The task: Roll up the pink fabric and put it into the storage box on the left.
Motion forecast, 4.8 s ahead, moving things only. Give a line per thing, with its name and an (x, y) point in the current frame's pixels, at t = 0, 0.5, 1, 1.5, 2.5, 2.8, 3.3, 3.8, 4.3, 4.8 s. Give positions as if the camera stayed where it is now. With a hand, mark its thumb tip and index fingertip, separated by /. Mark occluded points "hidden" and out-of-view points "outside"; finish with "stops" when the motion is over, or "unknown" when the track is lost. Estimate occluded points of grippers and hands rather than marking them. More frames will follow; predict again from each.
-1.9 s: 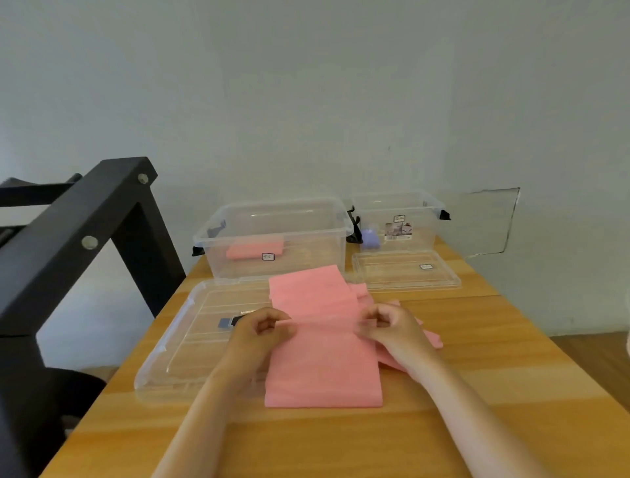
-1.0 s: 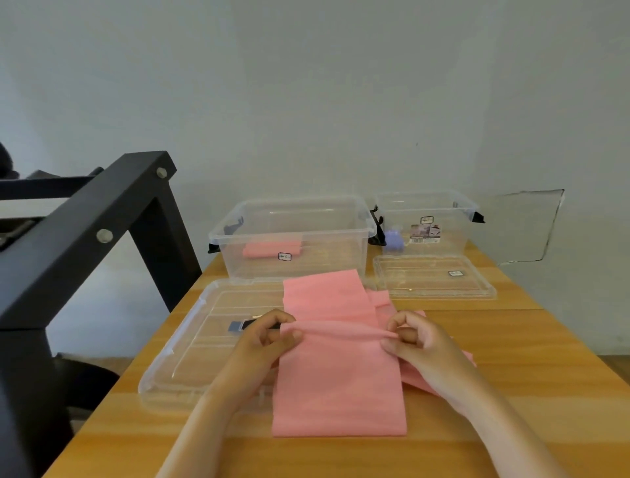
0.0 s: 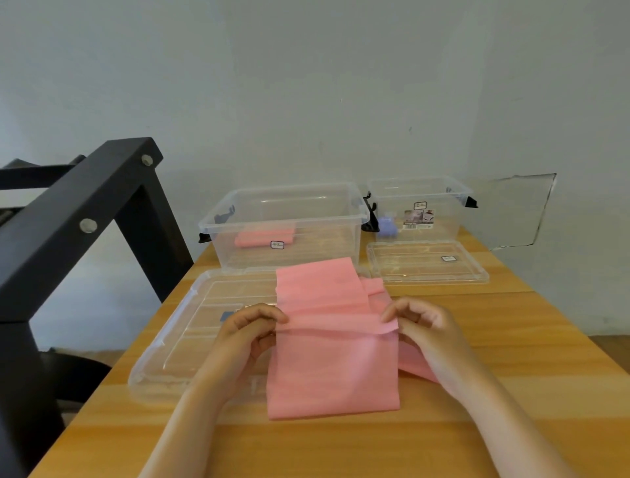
left hand: (274, 322)/(286, 323) (291, 329)/(286, 314) (291, 326)/(289, 327) (290, 324)/(288, 314) (272, 322)/(279, 322) (288, 325)/(284, 325) (285, 320)/(284, 320) (283, 325)/(284, 319) (279, 318)/(282, 318) (272, 320)/(283, 317)
right hand: (389, 322)/(381, 326) (373, 329)/(381, 320) (376, 321)/(381, 323) (382, 313)/(376, 307) (386, 319)/(379, 317) (379, 321)/(377, 323) (377, 317)/(378, 317) (378, 323)/(380, 316) (375, 318)/(374, 316) (385, 318)/(378, 314)

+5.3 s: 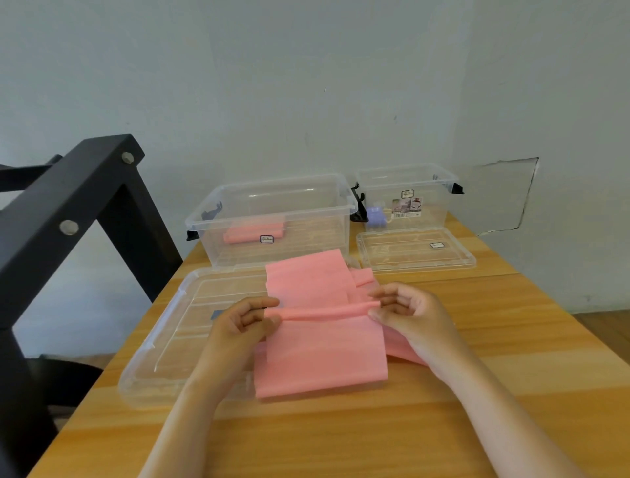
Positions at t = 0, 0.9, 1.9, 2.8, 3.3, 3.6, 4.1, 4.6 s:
pink fabric strip: (323, 326) (322, 319) (325, 316) (323, 316) (320, 313) (321, 315) (325, 326) (322, 325)

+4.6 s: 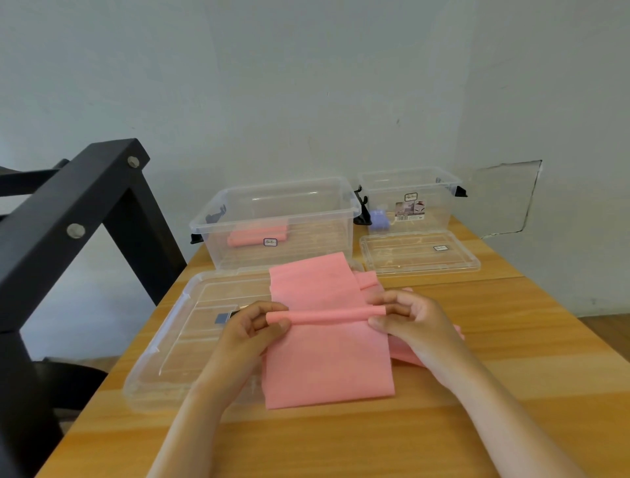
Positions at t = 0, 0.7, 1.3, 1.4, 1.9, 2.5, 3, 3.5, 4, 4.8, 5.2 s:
pink fabric strip: (327, 328) (327, 327) (324, 325) (324, 326) (325, 322) (327, 317) (329, 315) (323, 314) (325, 314) (329, 319) (328, 326)
left hand: (294, 321)/(291, 313) (281, 312)/(292, 309) (285, 317)/(290, 306) (286, 317)/(291, 308) (281, 317)/(290, 311) (290, 314)/(286, 313) (282, 315)/(289, 309) (279, 310)/(265, 308) (277, 308)/(271, 305) (280, 315)/(282, 314) (294, 321)/(294, 317)
right hand: (367, 321)/(364, 303) (367, 309)/(370, 304) (364, 316)/(363, 304) (366, 314)/(362, 307) (368, 320)/(366, 308) (369, 309)/(365, 304) (370, 307)/(367, 302) (363, 316)/(361, 307) (364, 315)/(363, 305) (367, 308)/(364, 302) (366, 318)/(362, 305)

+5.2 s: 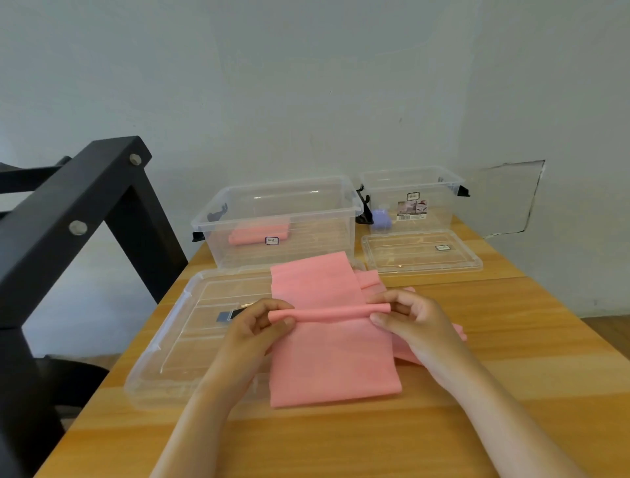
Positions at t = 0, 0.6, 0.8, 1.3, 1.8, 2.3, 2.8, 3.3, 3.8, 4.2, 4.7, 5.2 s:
right hand: (369, 317)/(364, 304) (365, 319)/(361, 303) (367, 317)/(363, 306) (364, 318)/(361, 305) (361, 318)/(360, 312) (364, 318)/(362, 308) (370, 302)/(380, 299) (369, 301)/(373, 310) (358, 317)/(358, 301) (362, 318)/(364, 311) (360, 321)/(356, 304) (358, 318)/(361, 310)

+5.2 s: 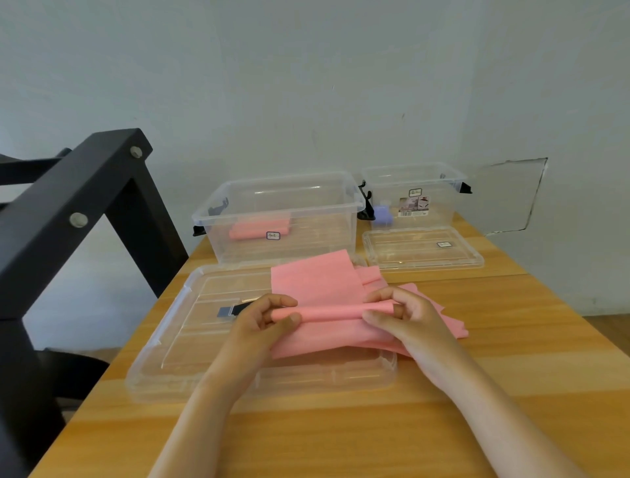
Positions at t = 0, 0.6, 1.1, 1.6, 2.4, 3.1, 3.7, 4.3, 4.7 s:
left hand: (303, 315)/(298, 308) (308, 317)/(302, 312) (311, 322)/(303, 313) (303, 324)/(299, 312) (294, 305)/(295, 315) (304, 311)/(301, 308) (310, 319)/(307, 312) (312, 325)/(299, 309) (308, 316)/(296, 309)

